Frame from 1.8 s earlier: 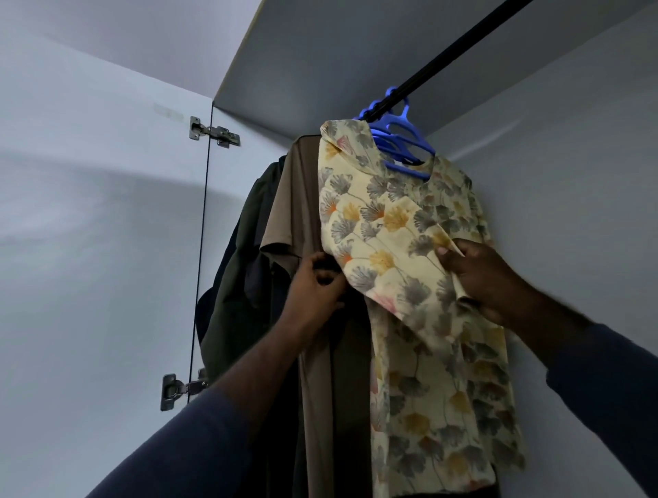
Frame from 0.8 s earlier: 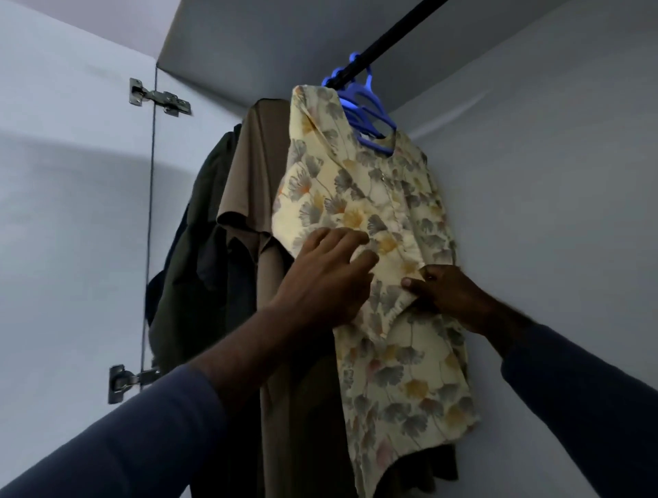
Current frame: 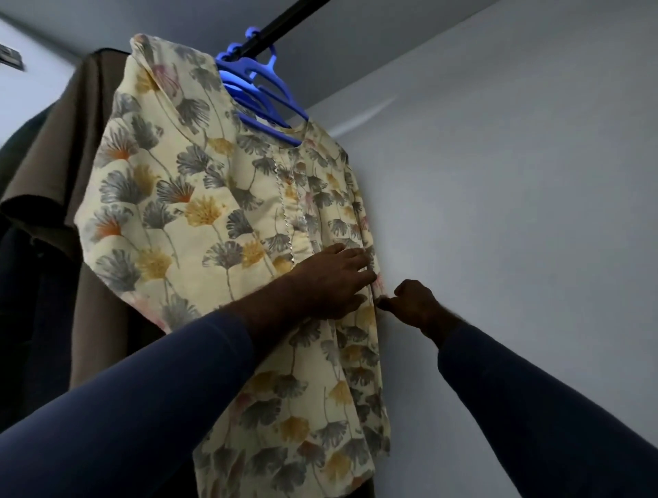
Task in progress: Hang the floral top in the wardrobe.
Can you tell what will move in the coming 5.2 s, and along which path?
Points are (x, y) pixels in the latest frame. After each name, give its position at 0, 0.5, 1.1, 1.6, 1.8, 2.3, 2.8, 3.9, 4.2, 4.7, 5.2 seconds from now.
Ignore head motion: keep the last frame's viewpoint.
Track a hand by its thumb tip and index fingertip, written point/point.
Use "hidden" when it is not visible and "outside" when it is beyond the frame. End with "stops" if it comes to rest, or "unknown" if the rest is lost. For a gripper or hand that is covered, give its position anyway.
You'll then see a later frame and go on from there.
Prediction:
cream floral top: (267, 282) (268, 269) (241, 272) (247, 270) (250, 269) (264, 267) (263, 265) (237, 280) (246, 279) (246, 279) hidden
left hand: (363, 296)/(374, 269) (364, 312)/(369, 277) (319, 309)/(322, 281) (326, 223)/(334, 245) (332, 248)/(334, 247) (361, 225)/(352, 241) (309, 266)/(302, 256) (323, 443)/(324, 416) outside/(289, 490) outside unknown
right hand: (376, 300)/(397, 294) (399, 290)/(404, 298) (423, 258)/(417, 265) (323, 290)/(331, 298) (311, 278)/(316, 289) (381, 167)/(389, 173) (407, 172)/(407, 170) (334, 323)/(329, 317) (303, 400)/(309, 402) outside unknown

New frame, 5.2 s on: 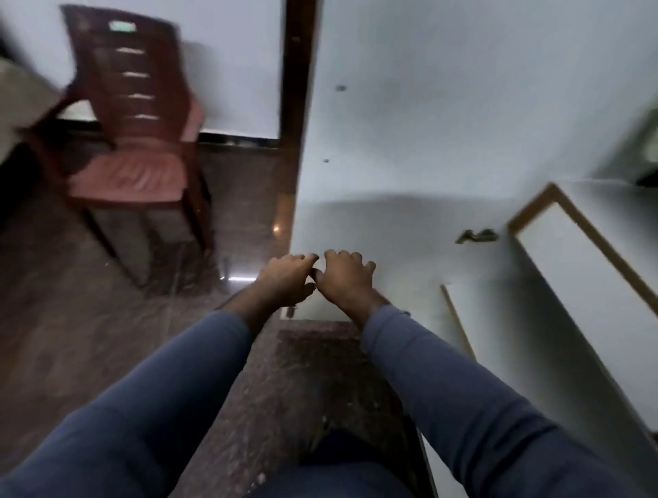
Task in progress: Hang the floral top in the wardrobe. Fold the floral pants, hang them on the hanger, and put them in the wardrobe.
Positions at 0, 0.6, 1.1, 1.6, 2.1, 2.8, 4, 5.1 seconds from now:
left hand: (315, 283)/(316, 258) (66, 232)/(48, 219) outside outside outside outside outside outside
right hand: (313, 267)/(327, 261) (64, 221)/(88, 216) outside outside outside outside outside outside

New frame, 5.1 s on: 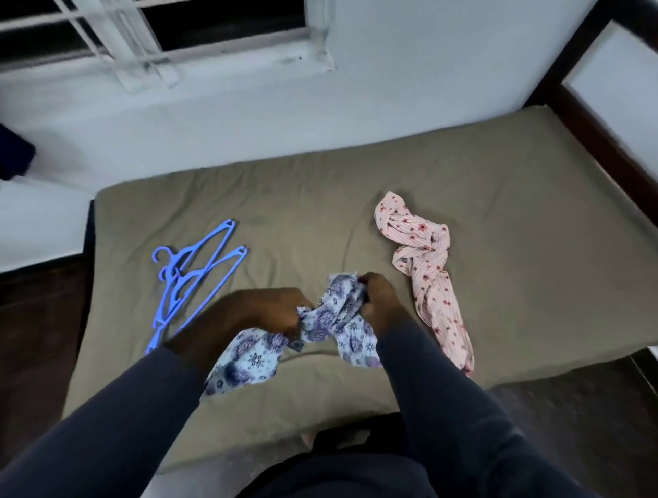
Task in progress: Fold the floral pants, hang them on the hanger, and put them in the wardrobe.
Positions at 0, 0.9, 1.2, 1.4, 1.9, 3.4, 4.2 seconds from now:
blue floral pants: (321, 320) (370, 260) (363, 254) (360, 250) (378, 216) (370, 239) (366, 251)
left hand: (290, 334)/(297, 332) (391, 215)/(387, 193) (368, 181)/(362, 159) (359, 151)/(352, 127) (458, 5)/(428, 0) (267, 200)/(331, 222) (313, 194)/(306, 173)
right hand: (359, 280)/(358, 283) (380, 201)/(388, 187) (395, 188)/(394, 178) (391, 160)/(401, 141) (430, 83)/(440, 51) (417, 179)/(394, 196) (411, 210)/(417, 222)

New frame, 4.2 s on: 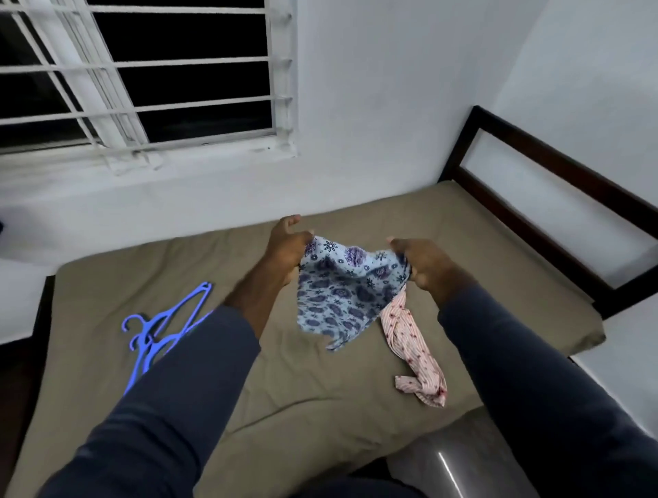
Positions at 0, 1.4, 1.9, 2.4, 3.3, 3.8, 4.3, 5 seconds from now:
blue floral pants: (347, 287) (354, 291) (349, 302) (343, 284) (318, 288) (279, 370) (278, 368) (289, 366)
left hand: (314, 234)/(305, 222) (325, 284)/(317, 271) (312, 267)/(311, 253) (303, 266)/(295, 250) (278, 307)/(275, 314) (220, 428)/(213, 422) (306, 404)/(298, 376) (229, 414)/(229, 406)
right hand: (384, 243)/(389, 252) (398, 259)/(393, 243) (394, 245)/(395, 243) (380, 247)/(381, 240) (282, 218)/(277, 211) (324, 370)/(338, 366) (329, 353)/(335, 356) (345, 354)/(350, 357)

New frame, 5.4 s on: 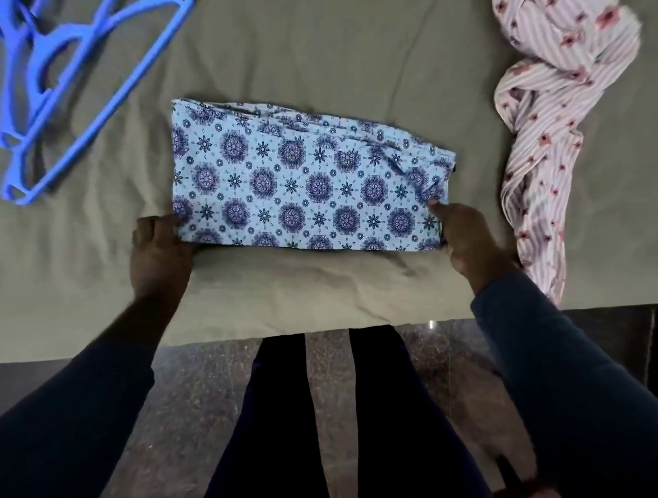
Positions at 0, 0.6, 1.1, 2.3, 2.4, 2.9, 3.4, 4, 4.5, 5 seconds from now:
blue floral pants: (306, 183) (310, 181) (316, 181) (326, 177) (326, 177) (326, 177) (326, 177) (327, 175) (316, 173) (309, 160)
blue plastic hanger: (46, 36) (46, 36) (46, 36) (46, 36) (46, 36) outside (116, 80) (187, 132) (154, 144) (157, 147)
left hand: (183, 243)/(180, 220) (192, 242)/(183, 226) (237, 191)/(223, 155) (111, 161)/(99, 144) (85, 155)/(69, 135) (69, 124)/(51, 95) (164, 202)/(158, 212) (188, 175)/(168, 179) (158, 191)/(160, 211) (165, 197)/(164, 211)
right hand: (427, 200)/(428, 214) (440, 164)/(459, 147) (378, 178)/(374, 154) (213, 187)/(210, 145) (202, 186)/(193, 143) (213, 190)/(208, 146) (225, 130)/(223, 142) (227, 182)/(234, 158) (173, 179)/(192, 169) (159, 159)/(187, 163)

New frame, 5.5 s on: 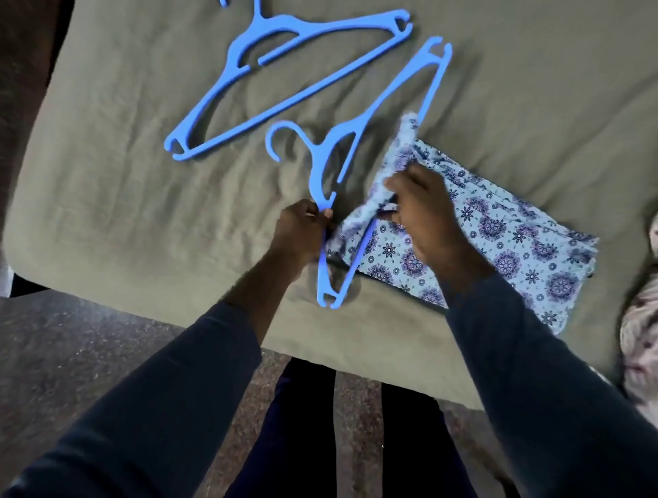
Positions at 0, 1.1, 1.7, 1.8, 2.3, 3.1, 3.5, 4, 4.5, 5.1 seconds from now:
blue floral pants: (468, 231) (499, 261) (521, 263) (517, 262) (506, 260) (501, 268) (502, 269) (502, 269) (516, 267) (490, 262)
blue plastic hanger: (362, 162) (473, 214) (474, 213) (463, 210) (468, 210) stops
left hand: (326, 213)/(322, 226) (410, 260)/(415, 264) (488, 277)/(478, 240) (478, 277)/(457, 238) (448, 289)/(434, 272) (444, 292)/(419, 295) (441, 292)/(427, 306) (462, 285)/(460, 279) (475, 278)/(455, 235) (423, 263)/(394, 240)
right hand: (384, 180)/(389, 190) (579, 284)/(574, 298) (510, 254)/(525, 224) (484, 243)/(496, 210) (490, 230)/(504, 202) (500, 173)/(502, 183) (497, 170)/(501, 186) (474, 181)/(505, 187) (489, 214)/(508, 185) (553, 261)/(599, 236)

